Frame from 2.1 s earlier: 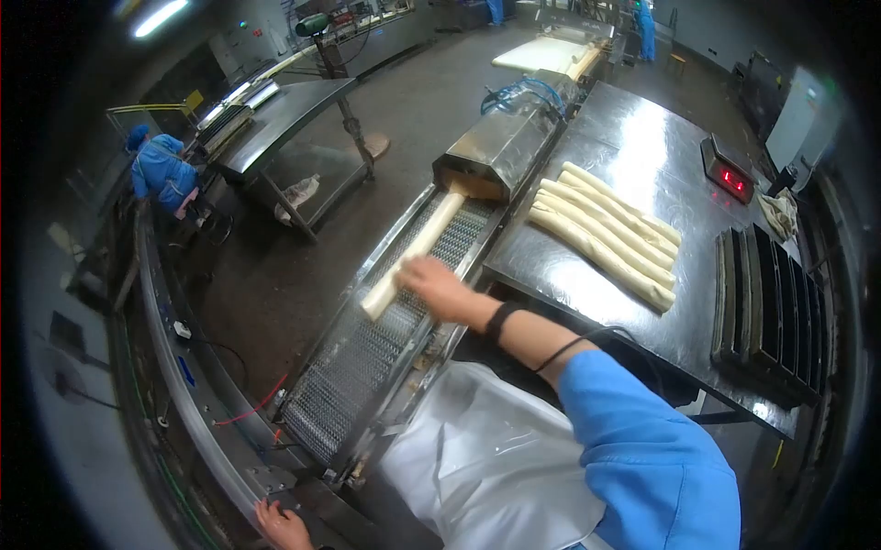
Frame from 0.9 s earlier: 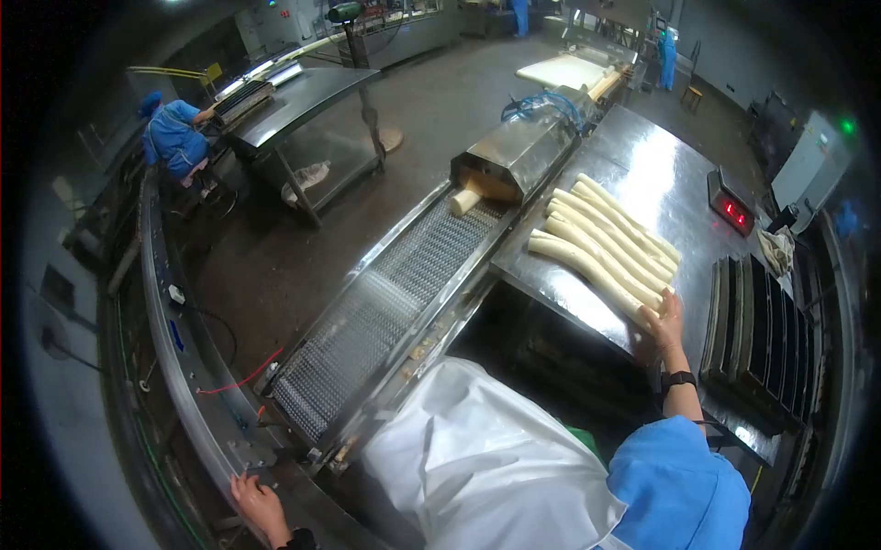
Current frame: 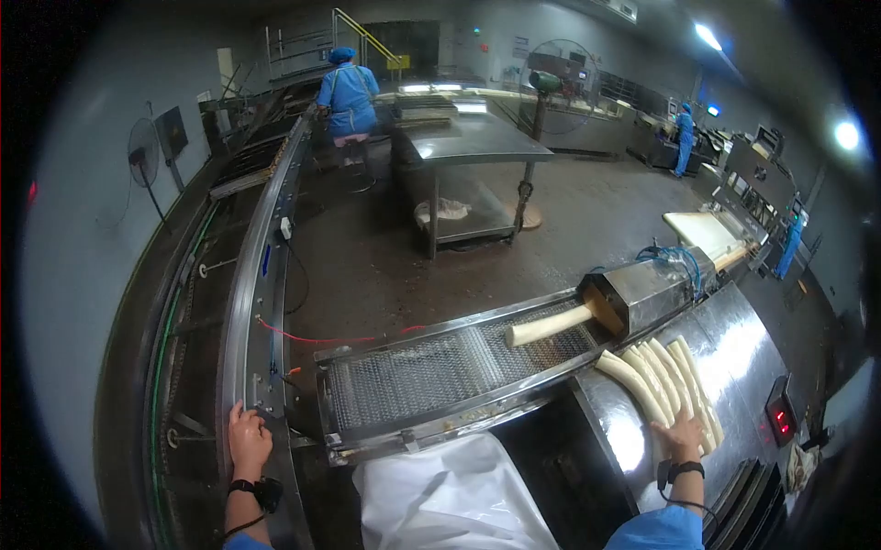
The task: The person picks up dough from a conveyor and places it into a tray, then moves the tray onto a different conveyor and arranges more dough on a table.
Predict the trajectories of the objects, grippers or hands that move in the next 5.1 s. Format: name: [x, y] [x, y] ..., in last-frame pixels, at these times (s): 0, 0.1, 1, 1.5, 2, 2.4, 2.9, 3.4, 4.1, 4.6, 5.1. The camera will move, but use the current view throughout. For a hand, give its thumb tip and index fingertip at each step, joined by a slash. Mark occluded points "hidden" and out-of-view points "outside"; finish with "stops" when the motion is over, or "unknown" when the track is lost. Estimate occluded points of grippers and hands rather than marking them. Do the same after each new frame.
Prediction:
long pale dough log: [553, 324] [553, 324] [553, 324] [468, 362] [445, 394] [429, 413] [621, 386] [630, 400] [635, 412] stops
long pale dough log: hidden hidden hidden [626, 337] [626, 337] [626, 337] [626, 337] [526, 348] [471, 383] [426, 406] [194, 380]
left hand: [259, 430]/[260, 426] [260, 430]/[261, 426] [363, 372]/[354, 359] [445, 389]/[434, 374] [399, 427]/[384, 403] [440, 448]/[433, 437] [589, 391]/[595, 367] [474, 394]/[471, 356] [458, 402]/[456, 377] [397, 421]/[393, 422] [189, 386]/[202, 364]
right hand: [654, 430]/[687, 405] [649, 439]/[684, 412] [650, 455]/[678, 429] [651, 453]/[678, 425] [656, 459]/[679, 431] [624, 453]/[640, 426] [632, 428]/[649, 402] [623, 411]/[635, 377] [641, 485]/[661, 448] [643, 462]/[656, 435] [634, 467]/[648, 440]

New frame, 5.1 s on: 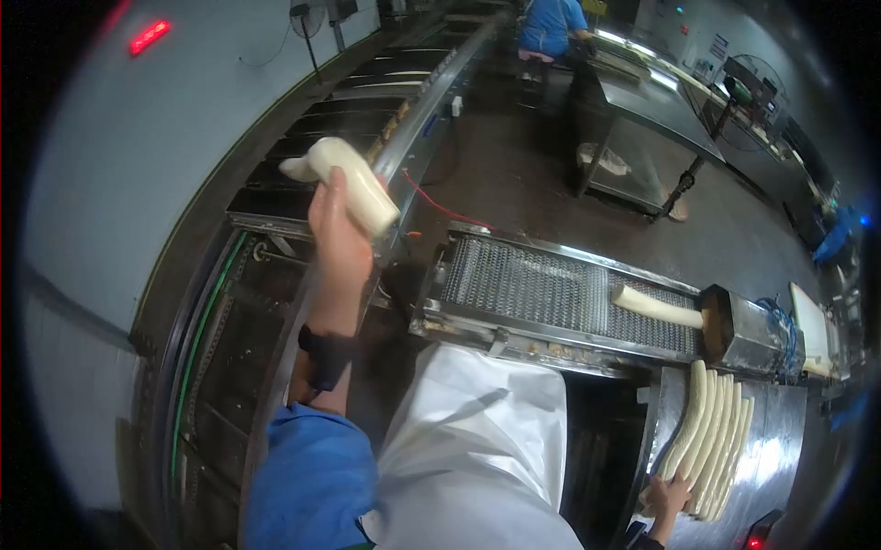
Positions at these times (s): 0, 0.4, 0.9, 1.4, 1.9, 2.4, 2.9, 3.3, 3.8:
long pale dough log: [703, 430] [692, 427] [362, 135] [248, 243] [248, 243] [248, 243] [248, 243] [242, 217] [279, 161]
long pale dough log: [690, 426] [676, 415] [348, 177] [220, 241] [220, 241] [217, 239] [204, 260] [219, 254] [219, 254]
long pale dough log: [341, 172] [259, 238] [234, 274] [210, 313] [190, 313] stops
long pale dough log: [714, 437] [711, 434] [383, 100] [274, 199] stops
long pale dough log: [659, 309] [659, 309] [659, 309] [577, 289] [503, 124] [292, 162] stops
long pale dough log: hidden hidden hidden hidden hidden [630, 164] [647, 195] [639, 173] [731, 248]
left hand: [335, 173]/[355, 163] [270, 212]/[275, 226] unknown
right hand: [654, 485]/[678, 469] [666, 437]/[667, 427] [612, 52]/[567, 49] [516, 278]/[519, 257] [501, 74]/[506, 68] [496, 136]/[490, 112] [587, 194]/[584, 177] [592, 171]/[586, 155] [768, 279]/[776, 276]

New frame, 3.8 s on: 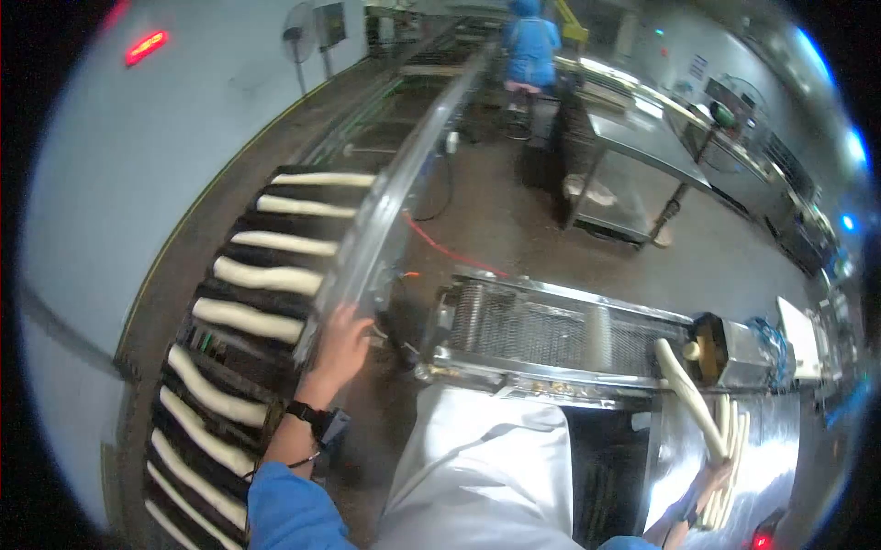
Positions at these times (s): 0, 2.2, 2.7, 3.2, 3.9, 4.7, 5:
long pale dough log: [695, 403] [708, 471] stops
long pale dough log: hidden hidden [671, 361] [671, 361] [671, 361] [671, 361] [594, 342]

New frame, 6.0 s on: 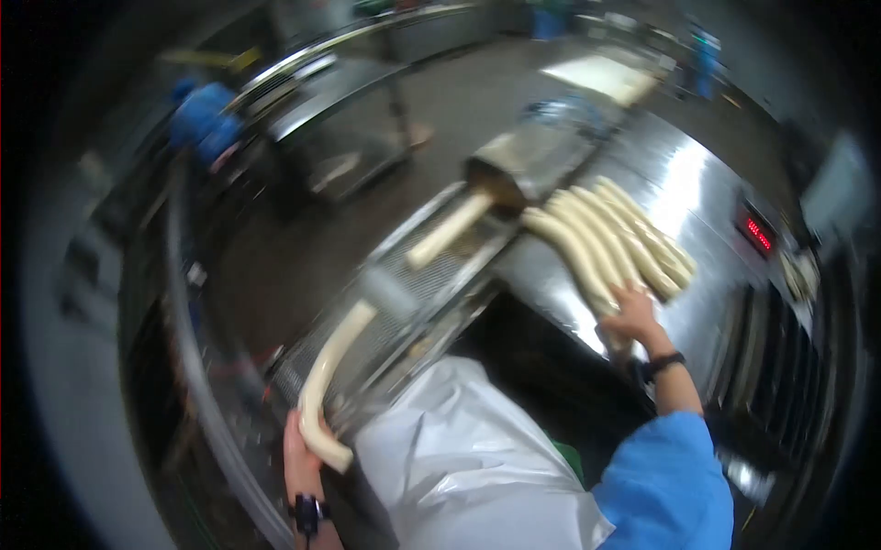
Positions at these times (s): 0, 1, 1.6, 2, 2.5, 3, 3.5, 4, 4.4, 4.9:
long pale dough log: [592, 245] [479, 286] [131, 535] outside outside outside outside outside outside outside
long pale dough log: [578, 261] [473, 325] [154, 527] [172, 538] [172, 538] outside outside outside outside hidden
long pale dough log: [608, 238] [485, 265] [126, 527] outside stops
long pale dough log: [322, 374] [182, 515] [182, 515] outside outside outside outside hidden hidden hidden
long pale dough log: [449, 230] [449, 230] [449, 230] [309, 364] [103, 485] outside stops
long pale dough log: hidden hidden hidden hidden hidden hidden [329, 293] [314, 332] [293, 351] [266, 369]
left hand: [294, 407]/[310, 406] [218, 484]/[211, 476] [261, 548]/[251, 539] outside outside outside outside outside outside outside
right hand: [604, 324]/[612, 283] [497, 275]/[490, 266] [91, 363]/[97, 343] [310, 376]/[296, 360] [89, 383]/[84, 350] [218, 421]/[200, 406] [326, 316]/[317, 309] [318, 351]/[309, 332] [305, 376]/[298, 361] [274, 391]/[270, 380]

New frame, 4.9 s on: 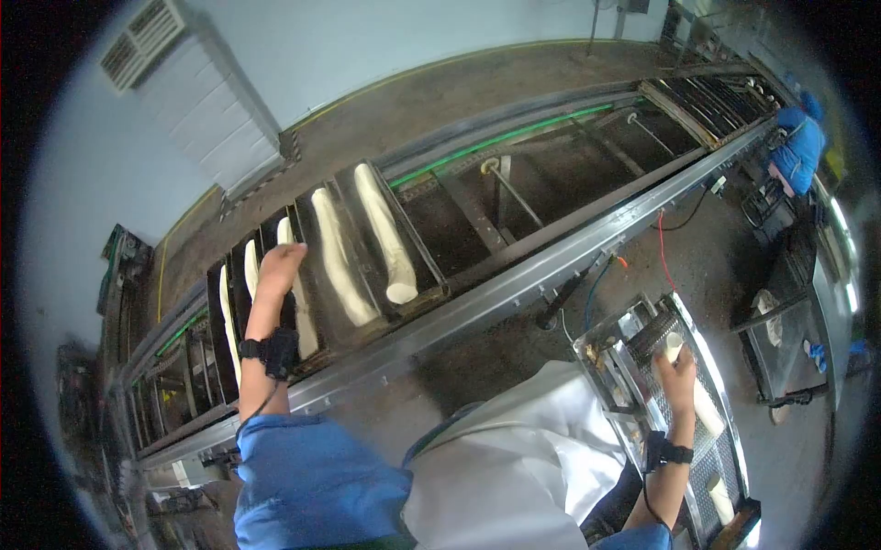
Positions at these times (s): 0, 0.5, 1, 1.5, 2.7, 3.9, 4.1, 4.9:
long pale dough log: [297, 289] [272, 306] hidden hidden hidden hidden hidden hidden
long pale dough log: [387, 234] [345, 254] [302, 272] hidden hidden hidden hidden hidden
long pale dough log: [698, 392] [764, 466] [710, 458] [717, 456] outside stops
long pale dough log: [721, 500] [721, 500] [724, 487] [717, 491] outside stops
long pale dough log: hidden hidden hidden hidden [728, 500] [727, 484] outside outside
left hand: [306, 247]/[302, 245] [381, 276]/[374, 260] [341, 277]/[331, 257] [559, 293]/[578, 281] [600, 268]/[614, 258] [608, 264]/[617, 258] [607, 266]/[618, 260] [584, 278]/[597, 269]
right hand: [660, 356]/[668, 347] [809, 492]/[811, 482] [686, 444]/[698, 425] [711, 437]/[726, 427] outside [716, 520]/[730, 521] outside outside

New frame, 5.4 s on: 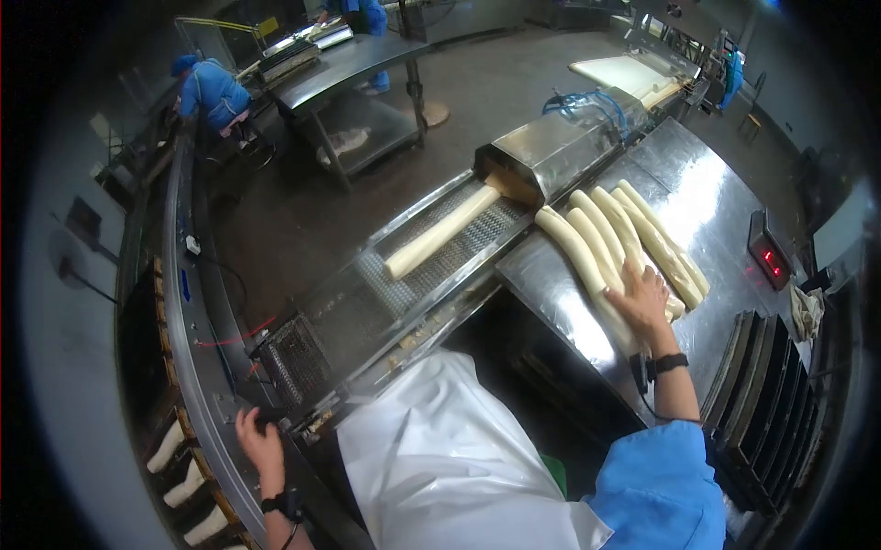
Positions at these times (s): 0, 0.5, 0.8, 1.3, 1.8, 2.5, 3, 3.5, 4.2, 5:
long pale dough log: [602, 253] [602, 253] [602, 253] [602, 253] [602, 253] [602, 253] [402, 311] [167, 493] [175, 518] [175, 518]
long pale dough log: [610, 241] [610, 241] [610, 241] [610, 241] [610, 241] [610, 241] [390, 289] [164, 490] [173, 509] [173, 509]
long pale dough log: [585, 267] [585, 267] [585, 267] [585, 267] [579, 284] [565, 289] [354, 381] [192, 490] [205, 504] [228, 530]
long pale dough log: [442, 232] [417, 241] [393, 254] [349, 329] [110, 505] outside [222, 535] [220, 527] [226, 528] outside
long pale dough log: hidden hidden hidden [497, 190] [497, 190] [497, 190] [497, 190] [497, 190] [250, 291] [189, 438]
left hand: [268, 429]/[256, 413] [366, 310]/[339, 286] [375, 310]/[351, 283] [343, 365]/[324, 352] [156, 451]/[151, 429] [220, 537]/[226, 540] [228, 513]/[235, 518] [227, 502]/[236, 513] [233, 506]/[239, 515] [229, 516]/[230, 522]
right hand: [606, 296]/[630, 262] [610, 357]/[625, 314] [600, 339]/[610, 297] [600, 355]/[603, 311] [605, 339]/[614, 303] [586, 340]/[605, 312] [395, 310]/[409, 283] [174, 404]/[168, 390] [184, 324]/[188, 310] [246, 351]/[244, 345]

